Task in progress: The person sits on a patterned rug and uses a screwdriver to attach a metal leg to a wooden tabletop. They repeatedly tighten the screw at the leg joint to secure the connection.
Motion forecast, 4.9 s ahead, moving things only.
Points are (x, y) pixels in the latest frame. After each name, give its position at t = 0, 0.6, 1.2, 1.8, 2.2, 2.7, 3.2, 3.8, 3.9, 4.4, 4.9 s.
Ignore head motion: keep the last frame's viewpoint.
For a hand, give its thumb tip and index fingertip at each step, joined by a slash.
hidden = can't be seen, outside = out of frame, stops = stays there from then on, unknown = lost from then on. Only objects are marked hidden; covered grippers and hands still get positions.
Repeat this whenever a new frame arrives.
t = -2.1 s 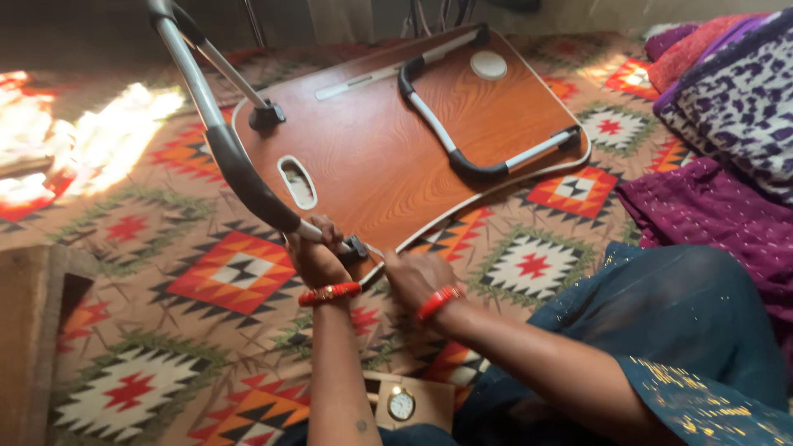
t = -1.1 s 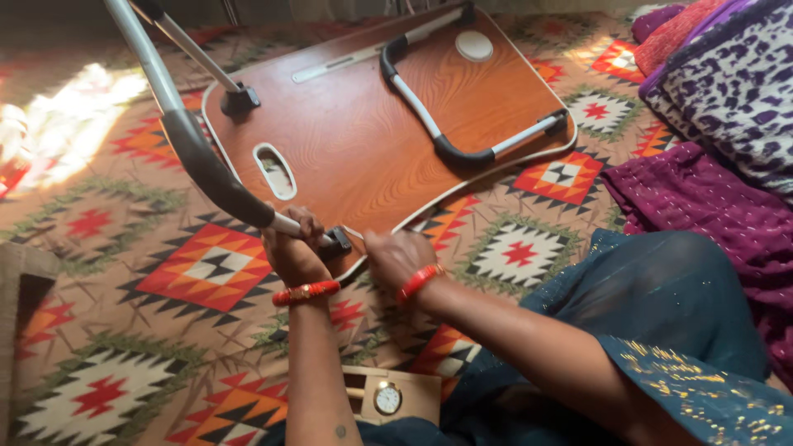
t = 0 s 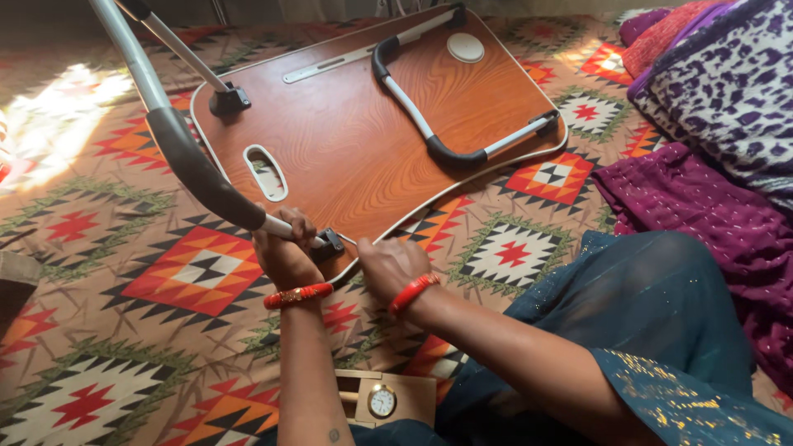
screwdriver with black handle: (356, 244) (358, 251) (357, 240) (355, 249) (362, 267) (345, 285) (357, 269) (359, 267) (356, 268) (367, 266) (358, 267)
right hand: (374, 262)/(377, 260) (374, 265)/(377, 263) (373, 261)/(379, 258) (369, 260)/(372, 258) (368, 271)/(375, 281) (350, 288)/(350, 295) (361, 273)/(368, 284) (366, 271)/(372, 283) (367, 272)/(373, 282) (376, 269)/(382, 280) (364, 272)/(371, 282)

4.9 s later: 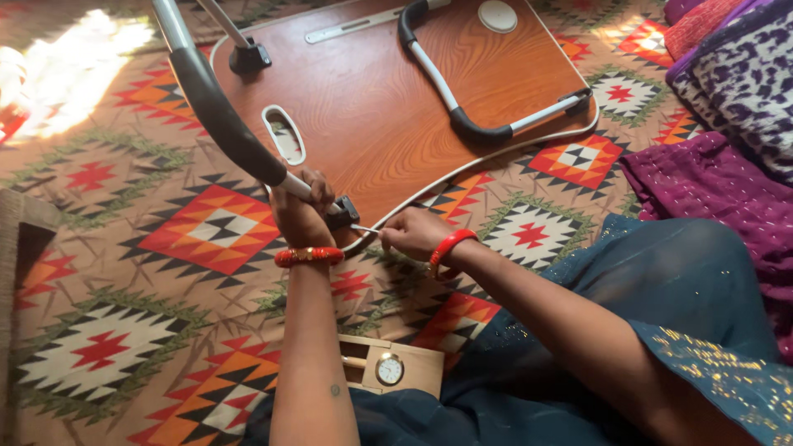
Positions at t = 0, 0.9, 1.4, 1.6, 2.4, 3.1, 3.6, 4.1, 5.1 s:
screwdriver with black handle: (375, 232) (353, 243) (378, 231) (375, 238) (365, 240) (377, 212) (365, 202) (372, 215) (369, 205)
right hand: (382, 236)/(387, 248) (363, 244)/(370, 251) (385, 234)/(389, 243) (378, 239)/(382, 248) (371, 243)/(375, 247) (381, 214)/(388, 222) (366, 212)/(378, 213) (378, 222)/(389, 224) (375, 217)/(386, 220)

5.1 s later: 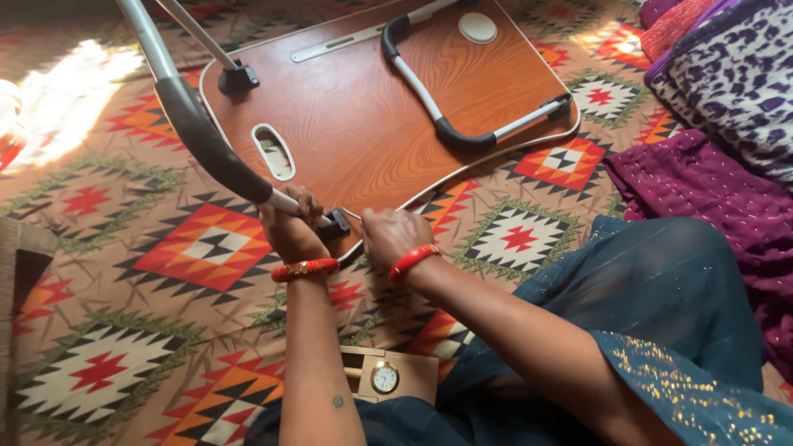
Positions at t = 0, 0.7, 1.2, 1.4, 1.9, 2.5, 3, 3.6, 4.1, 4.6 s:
screwdriver with black handle: (359, 218) (369, 236) (368, 227) (360, 219) (367, 214) (350, 206) (348, 204) (353, 217) (346, 211) (373, 218)
right hand: (365, 230)/(376, 232) (378, 247)/(387, 246) (375, 240)/(385, 238) (363, 226)/(375, 227) (375, 220)/(370, 212) (363, 200)/(372, 205) (370, 201)/(373, 200) (364, 215)/(352, 204) (364, 209)/(358, 208) (380, 224)/(380, 217)

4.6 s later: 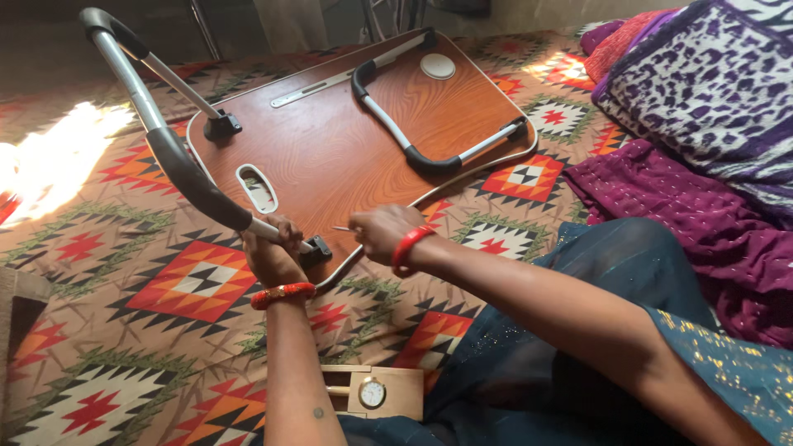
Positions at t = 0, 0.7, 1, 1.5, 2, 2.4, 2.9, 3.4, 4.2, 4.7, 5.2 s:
screwdriver with black handle: (353, 230) (357, 250) (353, 248) (350, 252) (356, 256) (354, 256) (359, 253) (354, 252) (358, 249) (354, 238) (359, 253)
right hand: (360, 236)/(360, 230) (364, 256)/(358, 249) (371, 260)/(356, 247) (371, 266)/(352, 249) (363, 266)/(358, 258) (369, 265)/(364, 259) (368, 262)/(360, 250) (375, 263)/(360, 254) (370, 253)/(363, 253) (367, 241)/(356, 238) (371, 264)/(363, 257)

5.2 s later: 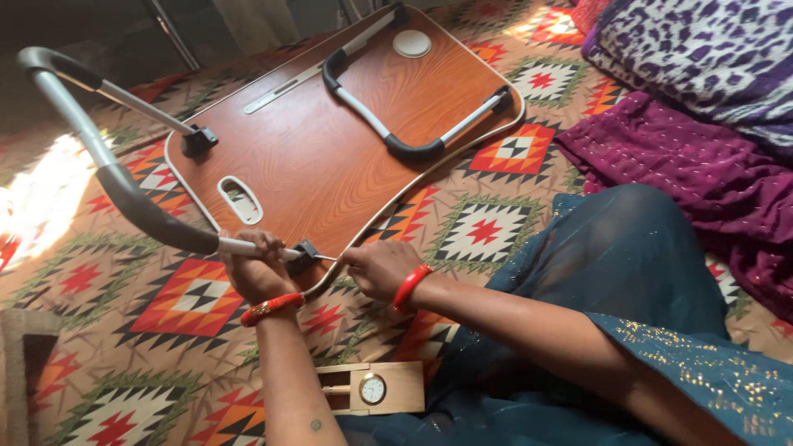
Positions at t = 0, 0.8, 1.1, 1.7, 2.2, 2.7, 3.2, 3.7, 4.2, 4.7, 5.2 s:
screwdriver with black handle: (338, 260) (319, 241) (292, 247) (328, 243) (293, 257) (339, 250) (347, 254) (348, 257) (343, 247) (347, 253) (350, 251)
left hand: (221, 233)/(252, 247) (223, 234)/(256, 247) (229, 238)/(251, 241) (235, 239)/(255, 243) (233, 240)/(256, 243) (233, 238)/(260, 240) (243, 235)/(262, 239) (240, 238)/(261, 241) stops
right hand: (352, 270)/(344, 263) (321, 230)/(327, 221) (305, 255)/(291, 252) (342, 235)/(333, 237) (307, 267)/(314, 267) (357, 254)/(358, 252) (362, 270)/(356, 257) (364, 271)/(348, 248) (357, 255)/(344, 239) (356, 258)/(348, 246) (359, 260)/(357, 252)

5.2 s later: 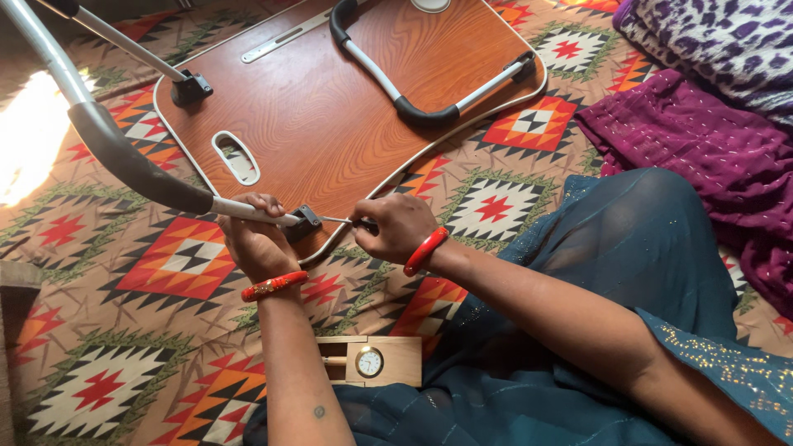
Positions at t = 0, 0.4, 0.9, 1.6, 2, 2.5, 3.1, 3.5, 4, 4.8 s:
right hand: (360, 231)/(357, 223) (359, 231)/(358, 223) (356, 233)/(357, 226) (358, 234)/(357, 227) (358, 234)/(357, 225) (355, 230)/(356, 221) (355, 243)/(356, 231) (353, 238)/(357, 231) (316, 235)/(317, 226) (357, 248)/(355, 237)

